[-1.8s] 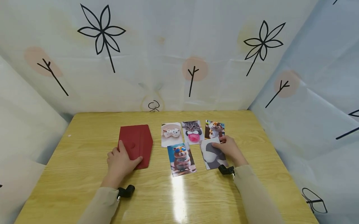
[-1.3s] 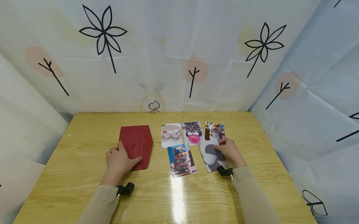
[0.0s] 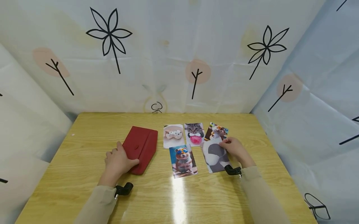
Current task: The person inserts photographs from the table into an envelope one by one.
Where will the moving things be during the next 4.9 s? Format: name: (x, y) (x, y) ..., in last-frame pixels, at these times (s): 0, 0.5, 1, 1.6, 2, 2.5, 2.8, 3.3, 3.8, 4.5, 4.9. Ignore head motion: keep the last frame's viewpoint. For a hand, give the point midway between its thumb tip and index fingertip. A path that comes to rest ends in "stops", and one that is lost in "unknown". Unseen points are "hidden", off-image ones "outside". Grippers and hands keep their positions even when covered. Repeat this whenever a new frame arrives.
red envelope: (140, 149) (145, 143) (149, 144) (151, 144) (153, 144) (154, 145) (156, 146) (155, 146) (152, 145) stops
gray and white photo: (216, 155) (208, 143) (186, 137) (170, 141) (166, 145) (164, 146) (163, 146) (161, 146) hidden hidden hidden
left hand: (127, 152) (133, 149) (138, 151) (141, 152) (143, 153) (142, 154) (144, 155) (143, 155) (140, 154) stops
right hand: (221, 144) (218, 132) (199, 128) (181, 131) (172, 133) (170, 133) (167, 134) (166, 134) (179, 136) (185, 146) (184, 149)

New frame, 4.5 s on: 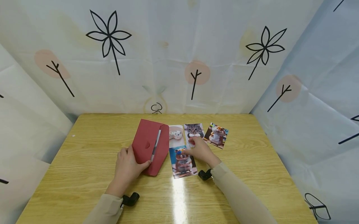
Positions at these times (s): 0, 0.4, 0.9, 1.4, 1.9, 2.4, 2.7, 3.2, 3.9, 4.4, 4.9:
blue photo of hamster with sunglasses: (183, 162) (183, 162) (183, 162) (183, 162) (183, 161) (184, 153) (186, 137) (184, 129) (177, 133) (168, 140) (163, 144)
right hand: (185, 146) (184, 150) (185, 151) (184, 151) (187, 144) (192, 135) (200, 127) (201, 124) (194, 127) (183, 132) (177, 135)

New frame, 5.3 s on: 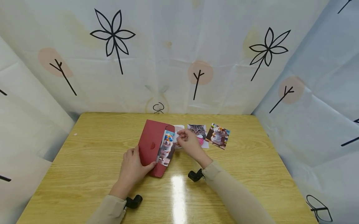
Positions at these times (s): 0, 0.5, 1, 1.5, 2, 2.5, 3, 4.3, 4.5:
right hand: (176, 136) (171, 136) (169, 135) (186, 134) (209, 131) (220, 130) (220, 132) (226, 131) (223, 133)

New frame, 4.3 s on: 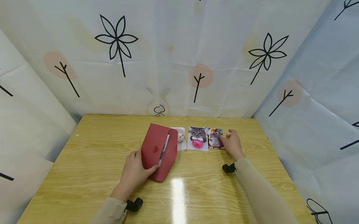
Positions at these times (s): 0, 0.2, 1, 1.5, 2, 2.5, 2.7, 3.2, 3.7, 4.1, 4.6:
colorful photo of hamster in white shirt: (216, 138) (216, 138) (219, 135) (220, 121) (202, 124) (186, 132) (180, 138) (173, 144) (171, 146) (168, 148) (165, 149)
right hand: (226, 133) (223, 135) (228, 134) (230, 122) (212, 125) (195, 134) (189, 140) (183, 146) (180, 145) (172, 146) (164, 147)

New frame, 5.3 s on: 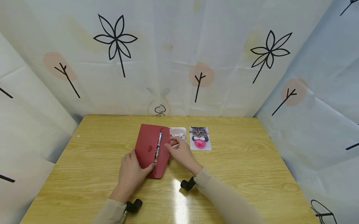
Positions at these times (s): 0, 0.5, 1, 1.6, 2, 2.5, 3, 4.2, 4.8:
photo of cat with pink ball: (200, 138) (200, 138) (200, 138) (200, 138) (199, 138) (200, 138) (201, 140) (197, 132) (175, 137)
right hand: (166, 142) (187, 136) (201, 133) (205, 139) (205, 141) (206, 141) (211, 141) (207, 131) (186, 137)

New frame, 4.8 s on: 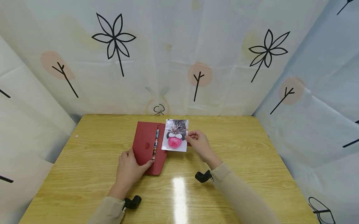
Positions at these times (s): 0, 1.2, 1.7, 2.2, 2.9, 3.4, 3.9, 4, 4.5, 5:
photo of cat with pink ball: (176, 135) (162, 144) (160, 145) (158, 147) hidden hidden hidden hidden hidden hidden
right hand: (185, 136) (170, 143) (163, 144) (158, 145) (161, 142) (176, 135) (182, 135) (182, 136) (182, 138) (180, 140)

